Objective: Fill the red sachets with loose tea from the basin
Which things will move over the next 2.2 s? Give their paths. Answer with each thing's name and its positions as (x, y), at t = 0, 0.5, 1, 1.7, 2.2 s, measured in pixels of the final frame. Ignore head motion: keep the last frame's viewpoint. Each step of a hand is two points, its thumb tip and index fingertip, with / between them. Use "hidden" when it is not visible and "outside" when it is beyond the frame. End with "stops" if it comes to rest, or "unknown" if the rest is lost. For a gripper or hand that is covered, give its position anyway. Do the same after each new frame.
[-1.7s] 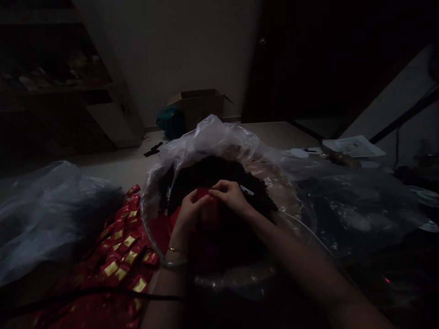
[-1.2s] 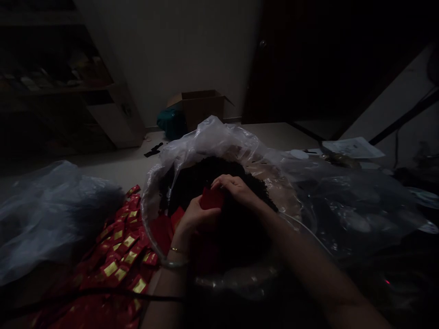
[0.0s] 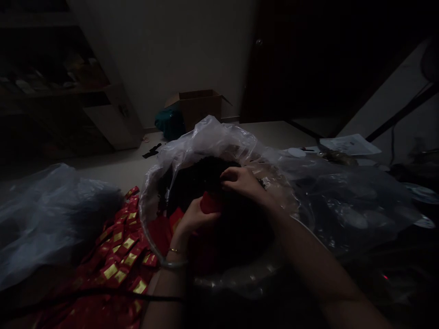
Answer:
left hand: (221, 214)/(217, 208) (222, 213)/(219, 209) (210, 191)/(212, 198) (211, 197)/(211, 194) (218, 202)/(216, 199)
right hand: (223, 186)/(217, 181) (207, 211)/(209, 211) (208, 192)/(210, 191) stops

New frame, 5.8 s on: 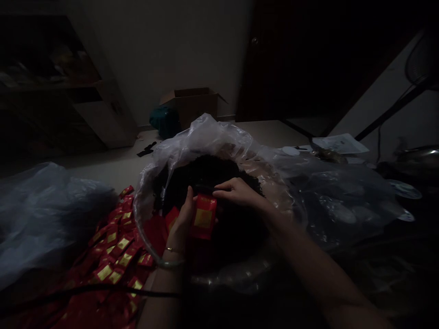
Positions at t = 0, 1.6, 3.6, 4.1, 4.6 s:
red sachet with gold label: hidden hidden (180, 227) (180, 228) (174, 219)
small black and silver handheld tool: (205, 189) (241, 187) stops
right hand: (214, 194)/(213, 198) (234, 185)/(235, 187) (183, 235)/(183, 228) (183, 238)/(185, 234) (177, 218)/(179, 220)

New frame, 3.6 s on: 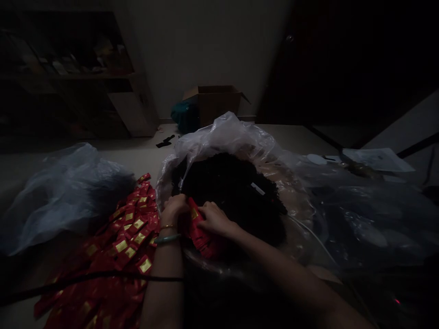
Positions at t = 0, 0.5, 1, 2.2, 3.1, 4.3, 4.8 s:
red sachet with gold label: (195, 216) (195, 217) (191, 208) (222, 199) (216, 195) (223, 204) (229, 199)
right hand: (198, 224)/(197, 217) (197, 226)/(199, 223) (194, 207)/(195, 209) (226, 186)/(220, 178) (231, 186)/(225, 185) (222, 206)/(231, 214) unknown

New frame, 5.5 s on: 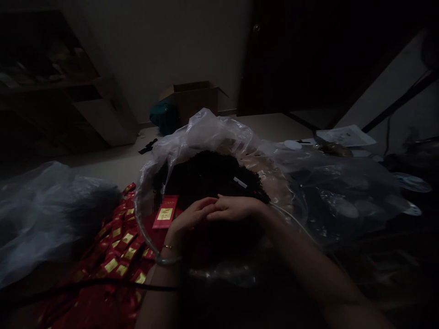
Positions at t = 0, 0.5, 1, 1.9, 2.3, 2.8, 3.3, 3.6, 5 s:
red sachet with gold label: (211, 207) (211, 200) (204, 200) (191, 202) (189, 202) (188, 201) (189, 202) (193, 202) hidden
left hand: (217, 205)/(221, 205) (215, 197)/(215, 209) (210, 196)/(214, 202) (194, 190)/(198, 194) unknown
right hand: (207, 217)/(208, 223) (205, 208)/(212, 216) (204, 204)/(201, 206) (211, 196)/(201, 185) (206, 235)/(190, 219) (205, 221)/(195, 215) (208, 214)/(200, 207) (217, 188)/(212, 181) (208, 216)/(198, 194)

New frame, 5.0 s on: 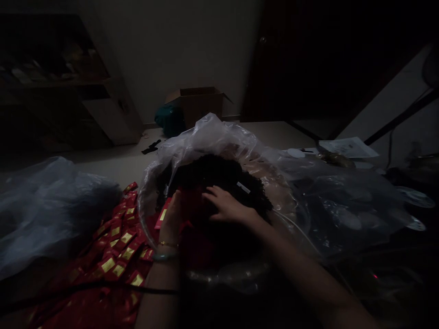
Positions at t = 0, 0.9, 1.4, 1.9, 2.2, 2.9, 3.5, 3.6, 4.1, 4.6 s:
red sachet with gold label: hidden (202, 201) (202, 201) (210, 195) (211, 196) (209, 195) (212, 210) (213, 211) (211, 210) (207, 201)
right hand: (211, 219)/(202, 196) (219, 189)/(215, 185) (209, 194)/(204, 180) (213, 191)/(212, 191) (226, 175)/(225, 177) (223, 182)/(221, 173) (211, 193)/(210, 191) (211, 193)/(210, 194) (212, 193)/(211, 194) (244, 197)/(242, 188)

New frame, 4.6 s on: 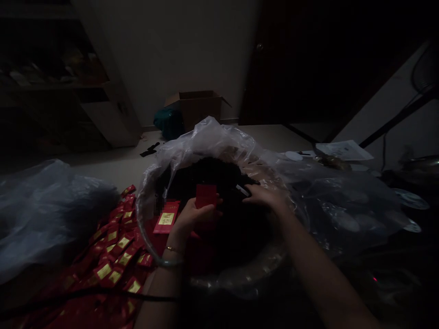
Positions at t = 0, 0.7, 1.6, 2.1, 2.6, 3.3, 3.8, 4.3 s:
red sachet with gold label: (206, 205) (209, 206) (211, 215) stops
small black and silver handheld tool: (242, 190) (230, 179) (216, 186) (215, 186) (215, 187) (214, 187) (219, 183) hidden
left hand: (217, 205)/(217, 196) (220, 208)/(220, 202) (204, 191)/(215, 203) (205, 192)/(218, 205) (203, 193)/(218, 202) (204, 192)/(217, 201) (215, 199)/(214, 195) (209, 193)/(210, 196)
right hand: (244, 200)/(241, 191) (235, 191)/(231, 179) (221, 194)/(217, 186) (223, 195)/(219, 186) (224, 195)/(219, 187) (223, 196)/(218, 188) (224, 193)/(219, 183) (230, 189)/(228, 186)

